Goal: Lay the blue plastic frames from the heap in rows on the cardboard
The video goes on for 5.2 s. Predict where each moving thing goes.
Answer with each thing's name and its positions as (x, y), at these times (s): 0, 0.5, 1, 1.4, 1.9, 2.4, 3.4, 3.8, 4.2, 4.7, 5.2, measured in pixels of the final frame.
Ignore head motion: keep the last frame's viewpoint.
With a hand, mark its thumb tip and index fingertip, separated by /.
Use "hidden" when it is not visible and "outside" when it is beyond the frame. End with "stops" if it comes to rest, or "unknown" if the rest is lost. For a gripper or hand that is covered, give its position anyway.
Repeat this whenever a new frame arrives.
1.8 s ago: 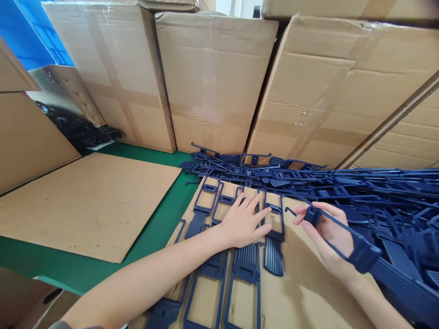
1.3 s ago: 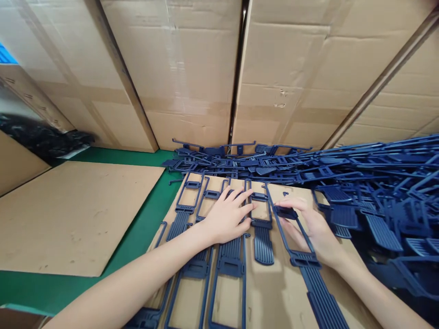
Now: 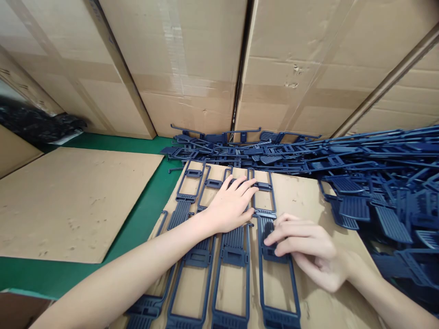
blue plastic frame with ribbed tab: (265, 211) (265, 211) (265, 211) (266, 211) (268, 209) (292, 201) (282, 211) (274, 218) (286, 209) (283, 210) (291, 208)
left hand: (253, 210)/(258, 192) (254, 209)/(258, 191) (257, 210)/(259, 192) (258, 210)/(259, 190) (256, 211)/(257, 189) (257, 212)/(259, 189) (265, 224)/(258, 188) stops
right hand: (296, 252)/(279, 256) (284, 250)/(269, 257) (285, 248)/(271, 256) (275, 225)/(264, 218) (274, 213)/(267, 208) (295, 206)/(286, 197) (291, 194)/(285, 192) (279, 202)/(280, 207) (288, 191)/(288, 199) (280, 199)/(282, 198) (293, 194)/(297, 190)

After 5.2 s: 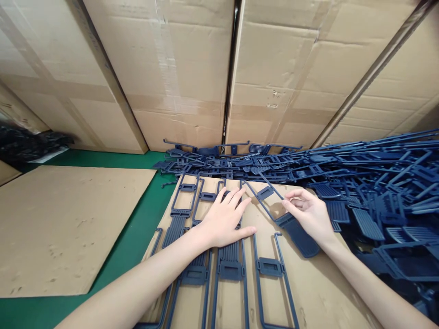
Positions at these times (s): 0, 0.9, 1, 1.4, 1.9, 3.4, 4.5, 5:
blue plastic frame with ribbed tab: (283, 217) (260, 211) (259, 211) (260, 212) (260, 218) (258, 220) stops
left hand: (258, 232)/(251, 201) (258, 231)/(251, 199) (258, 231)/(251, 200) (258, 231)/(251, 199) (257, 231)/(251, 199) (257, 232)/(250, 199) (292, 245)/(279, 200) (281, 235)/(272, 202)
right hand: (283, 203)/(287, 199) (270, 214)/(269, 212) (270, 214)/(268, 212) (268, 219)/(264, 216) (268, 222)/(265, 221) (266, 217)/(261, 216) (289, 202)/(285, 204) (274, 185)/(269, 185)

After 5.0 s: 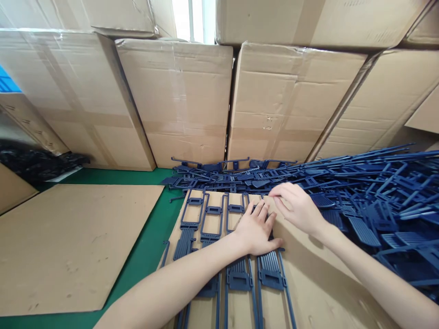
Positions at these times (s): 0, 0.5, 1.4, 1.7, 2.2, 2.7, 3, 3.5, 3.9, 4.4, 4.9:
blue plastic frame with ribbed tab: hidden (271, 180) (286, 146) (312, 203) (310, 233) (298, 239) (290, 240) (291, 241) (290, 236) stops
left hand: (286, 244)/(275, 212) (295, 247)/(287, 217) (292, 269)/(298, 243) (293, 268)/(296, 239) (297, 270)/(294, 237) (289, 238)/(286, 229) (287, 241)/(271, 207) unknown
right hand: (275, 196)/(271, 196) (260, 176)/(262, 177) (307, 120)/(278, 141) (314, 168)/(313, 192) (313, 205)/(316, 224) (295, 221)/(303, 233) (286, 224)/(289, 234) (280, 215)/(277, 213) (280, 215)/(273, 208) (280, 214)/(273, 207) (293, 210)/(287, 210)

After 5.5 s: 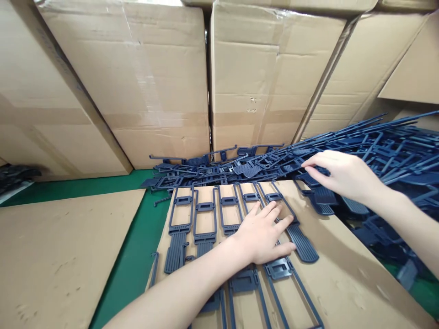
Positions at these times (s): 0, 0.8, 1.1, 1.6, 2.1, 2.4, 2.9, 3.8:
blue plastic frame with ribbed tab: hidden hidden hidden hidden (262, 165) (263, 164) (261, 145) (256, 158)
left hand: (300, 251)/(293, 218) (287, 237)/(291, 221) (288, 241)/(293, 223) (298, 252)/(292, 222) stops
right hand: (308, 168)/(304, 165) outside outside (212, 201)/(200, 194) (259, 173)/(260, 165) (263, 167)/(260, 162) (266, 152)/(259, 146) (263, 165)/(255, 160)

